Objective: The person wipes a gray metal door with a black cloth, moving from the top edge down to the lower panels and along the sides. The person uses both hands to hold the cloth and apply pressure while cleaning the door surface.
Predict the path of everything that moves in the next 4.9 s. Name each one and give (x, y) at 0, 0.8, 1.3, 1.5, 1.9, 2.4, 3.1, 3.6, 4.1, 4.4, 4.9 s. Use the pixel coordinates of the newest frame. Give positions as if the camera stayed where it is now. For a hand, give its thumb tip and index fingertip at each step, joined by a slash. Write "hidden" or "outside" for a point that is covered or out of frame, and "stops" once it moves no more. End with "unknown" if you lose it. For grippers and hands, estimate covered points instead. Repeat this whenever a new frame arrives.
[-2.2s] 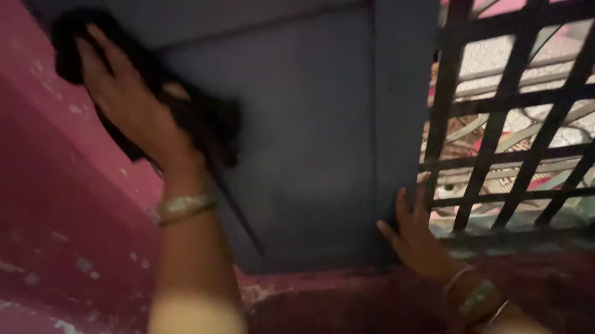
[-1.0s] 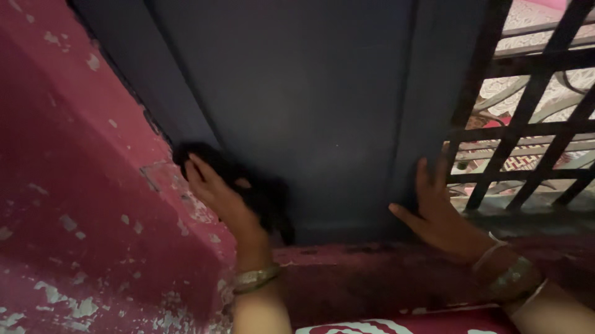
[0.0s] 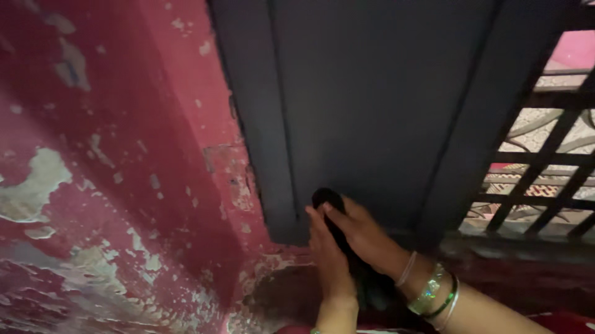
black cloth: (349, 243) (265, 195) (274, 204) (279, 210) (278, 203) (293, 207) (285, 204) (279, 198) (284, 213) (281, 214) (272, 210)
left hand: (316, 216)/(326, 207) (254, 221)/(252, 214) (251, 223)/(255, 215) (251, 222)/(256, 217) (251, 224)/(255, 218) stops
right hand: (326, 205)/(313, 205) (247, 173)/(234, 160) (258, 186)/(245, 175) (261, 190)/(245, 180) (259, 187)/(241, 176) (264, 189)/(249, 181) (263, 186)/(249, 180) (261, 173)/(243, 169) (263, 202)/(250, 199) (260, 201)/(245, 196) (255, 190)/(241, 184)

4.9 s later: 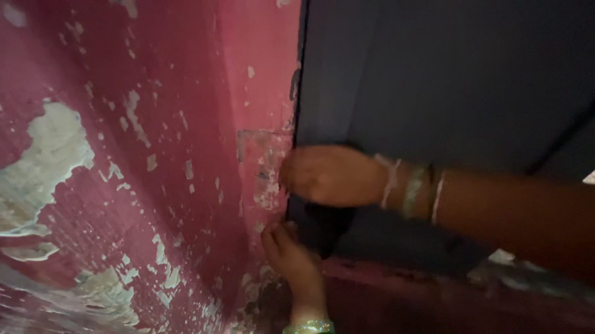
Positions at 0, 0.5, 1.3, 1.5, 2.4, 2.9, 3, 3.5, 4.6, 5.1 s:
black cloth: (327, 215) (355, 222) (322, 221) (319, 220) (326, 227) (336, 231) (328, 227) (372, 239) (355, 262) (354, 212)
left hand: (276, 225)/(283, 219) (278, 225)/(284, 217) (279, 227)/(288, 220) (280, 229)/(286, 220) (285, 229)/(291, 221) (287, 229)/(294, 223) (288, 230)/(295, 223) (330, 220)/(330, 213) (342, 223)/(324, 212) (331, 167)/(317, 153)
right hand: (308, 189)/(291, 180) (335, 193)/(315, 176) (294, 179)/(284, 166) (298, 180)/(286, 167) (298, 185)/(288, 173) (303, 187)/(294, 174) (296, 183)/(289, 170) (384, 197)/(375, 191) (528, 251)/(572, 208) (501, 249)/(566, 200)

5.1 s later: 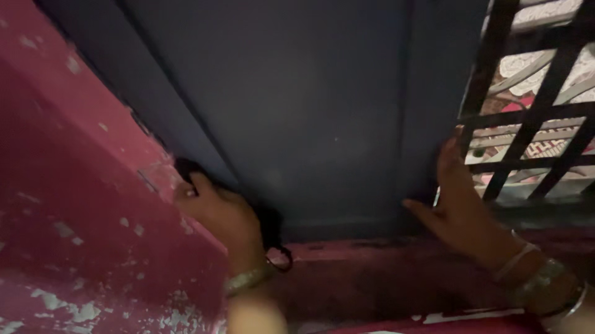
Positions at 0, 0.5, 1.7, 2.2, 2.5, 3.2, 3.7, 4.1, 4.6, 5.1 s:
black cloth: (244, 209) (254, 232) (241, 222) (238, 224) (229, 220) (216, 209) (202, 203) (216, 207) (212, 198) (212, 198)
left hand: (201, 175)/(185, 164) (236, 218)/(226, 205) (208, 206)/(194, 205) (217, 207)/(214, 206) (199, 194)/(195, 203) (193, 186)/(188, 188) (194, 184)/(190, 190) (196, 185)/(193, 193) (186, 185)/(192, 187) (188, 180)/(189, 184)
right hand: (408, 202)/(449, 138) (410, 195)/(461, 127) (409, 196)/(453, 129) (404, 198)/(456, 127) (408, 197)/(450, 132) (404, 198)/(453, 132) (402, 196)/(449, 132) (405, 194)/(453, 127) (406, 199)/(461, 133) (407, 198)/(455, 134)

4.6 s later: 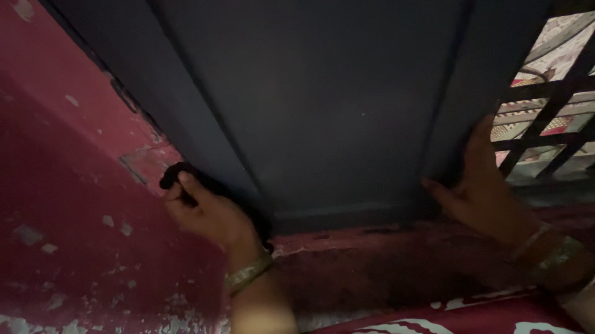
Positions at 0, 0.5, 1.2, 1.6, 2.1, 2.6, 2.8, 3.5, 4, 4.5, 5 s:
black cloth: (216, 193) (216, 193) (250, 230) (256, 236) (259, 243) (260, 253) (256, 242) (263, 251) (266, 243) (253, 234) (258, 235)
left hand: (186, 179)/(192, 181) (188, 173)/(189, 178) (198, 171)/(192, 182) (200, 171)/(199, 183) (209, 176)/(204, 183) (213, 186)/(209, 196) (197, 163)/(194, 170) (207, 187)/(208, 194) (207, 176)/(198, 180) (190, 173)/(192, 182) (193, 168)/(194, 179)
right hand: (427, 186)/(492, 115) (426, 186)/(487, 115) (425, 188)/(487, 115) (423, 190)/(486, 119) (416, 187)/(482, 115) (418, 187)/(478, 113) (421, 187)/(482, 115) (417, 187)/(474, 119) (417, 189)/(479, 121) stops

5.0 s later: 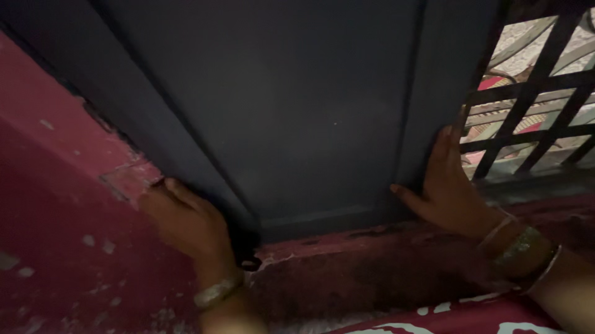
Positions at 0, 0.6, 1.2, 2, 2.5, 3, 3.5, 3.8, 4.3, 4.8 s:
black cloth: (244, 246) (258, 251) (158, 34) (241, 206) (109, 73) (186, 134) (242, 218) (248, 225) (245, 116) outside
left hand: (174, 184)/(177, 194) (212, 210)/(209, 219) outside (250, 199)/(217, 193) (196, 112)/(131, 81) (229, 188)/(193, 178) (256, 203)/(219, 202) (262, 216)/(222, 214) (333, 86)/(294, 43) outside
right hand: (395, 190)/(449, 123) (399, 187)/(448, 118) (402, 189)/(437, 131) (405, 189)/(450, 126) (402, 191)/(445, 128) (400, 188)/(456, 124) (401, 188)/(457, 123) (403, 193)/(447, 131) (418, 181)/(438, 127) (456, 179)/(453, 123)

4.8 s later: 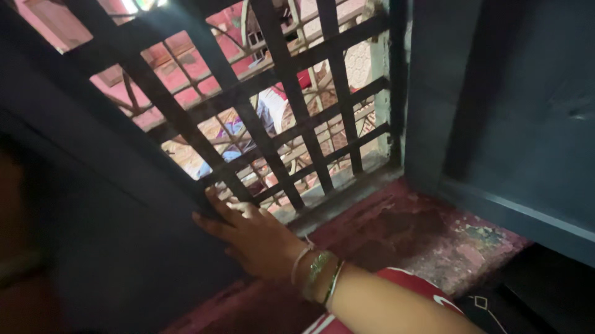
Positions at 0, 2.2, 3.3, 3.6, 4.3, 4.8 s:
black cloth: (23, 176) hidden (181, 255) (28, 182) (118, 281) (109, 239)
right hand: (233, 251)/(195, 215) (250, 198)/(240, 180) (214, 236)/(208, 202) (215, 241)/(209, 201) (212, 244)/(209, 200) (209, 247)/(209, 198)

